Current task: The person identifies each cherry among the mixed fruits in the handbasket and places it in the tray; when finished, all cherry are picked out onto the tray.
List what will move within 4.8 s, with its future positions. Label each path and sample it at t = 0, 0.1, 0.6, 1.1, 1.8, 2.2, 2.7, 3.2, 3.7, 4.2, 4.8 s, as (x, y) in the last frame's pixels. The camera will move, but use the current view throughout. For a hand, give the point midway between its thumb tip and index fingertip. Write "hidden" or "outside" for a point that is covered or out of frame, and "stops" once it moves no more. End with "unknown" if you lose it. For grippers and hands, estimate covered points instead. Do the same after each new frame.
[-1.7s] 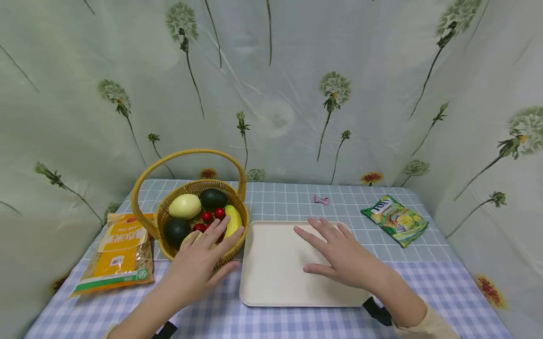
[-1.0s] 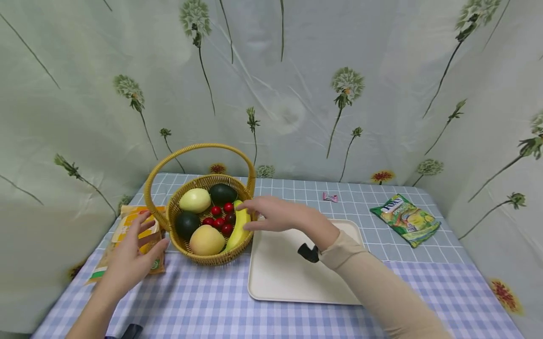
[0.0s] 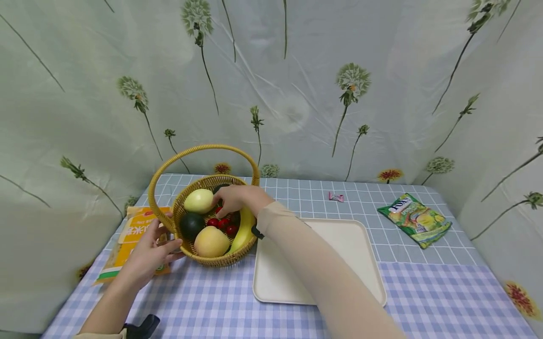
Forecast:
red cherry: hidden hidden hidden hidden (219, 212) (224, 209) (256, 208) (279, 217) (274, 230) stops
right hand: (210, 212) (210, 213) (214, 219) (221, 222) (218, 219) (219, 214) (252, 213) (276, 221) (271, 234) stops

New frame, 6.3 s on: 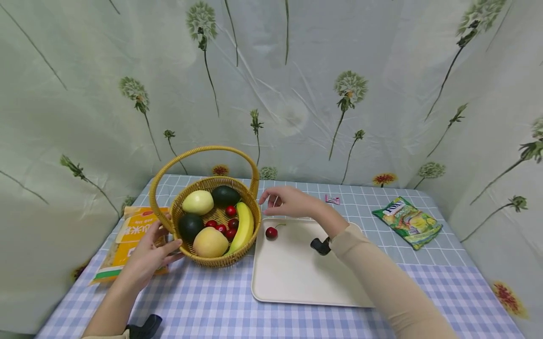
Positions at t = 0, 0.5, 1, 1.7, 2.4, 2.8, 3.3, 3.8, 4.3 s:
right hand: (259, 211) (228, 209) (217, 207) (220, 213) (216, 219) (217, 224) (218, 224) (219, 217) (234, 212)

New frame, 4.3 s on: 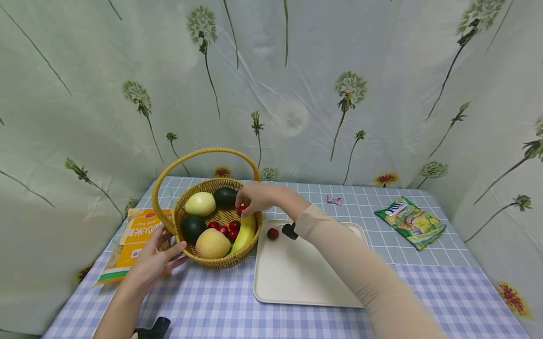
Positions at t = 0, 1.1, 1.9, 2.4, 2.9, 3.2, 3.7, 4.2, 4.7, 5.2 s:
red cherry: (241, 209) (286, 217) (292, 233) stops
right hand: (235, 214) (282, 222) (289, 238) (287, 238) (288, 238) (287, 238) (288, 237) (286, 226) (259, 214) (229, 217)

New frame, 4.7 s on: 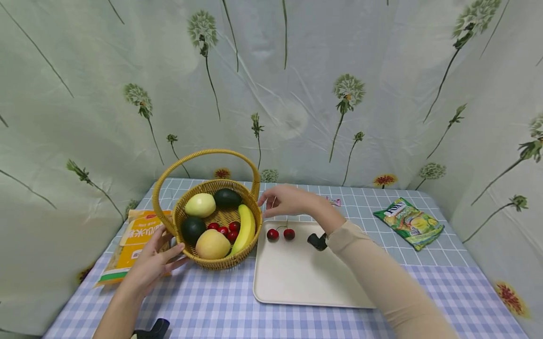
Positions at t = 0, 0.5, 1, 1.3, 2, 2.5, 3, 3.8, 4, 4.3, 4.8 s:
red cherry: (234, 227) (234, 227) (234, 227) (234, 227) hidden hidden hidden (232, 217) (238, 215) (253, 214) (279, 212)
right hand: (259, 214) (229, 217) (218, 221) (219, 221) (224, 226) (229, 230) (231, 231) (228, 222) (234, 220) (249, 219) (276, 218)

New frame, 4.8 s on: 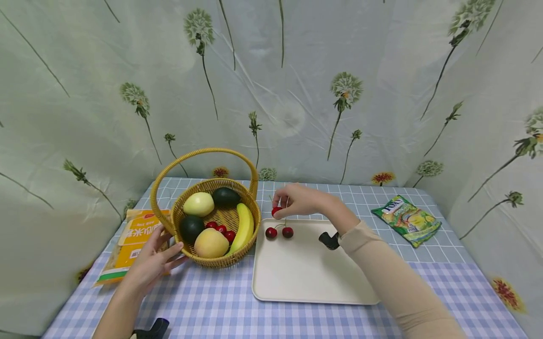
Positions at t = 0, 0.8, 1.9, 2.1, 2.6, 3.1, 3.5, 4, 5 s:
red cherry: (277, 211) (303, 225) (303, 232) stops
right hand: (274, 217) (301, 229) (302, 235) (301, 235) (302, 231) (289, 218) (267, 214) (242, 214) (205, 220)

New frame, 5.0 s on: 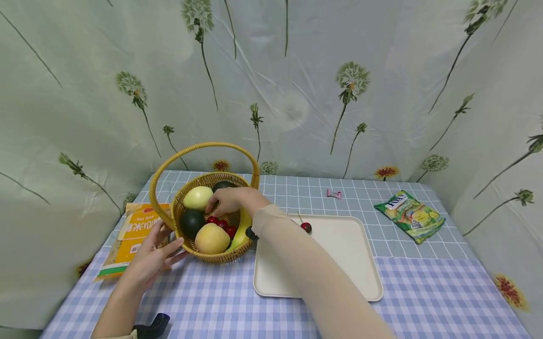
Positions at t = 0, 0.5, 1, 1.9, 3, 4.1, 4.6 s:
red cherry: (212, 220) (212, 220) (212, 219) hidden (224, 209) (261, 201) (293, 201)
right hand: (206, 216) (208, 222) (210, 222) (219, 224) (221, 212) (256, 207) (287, 207)

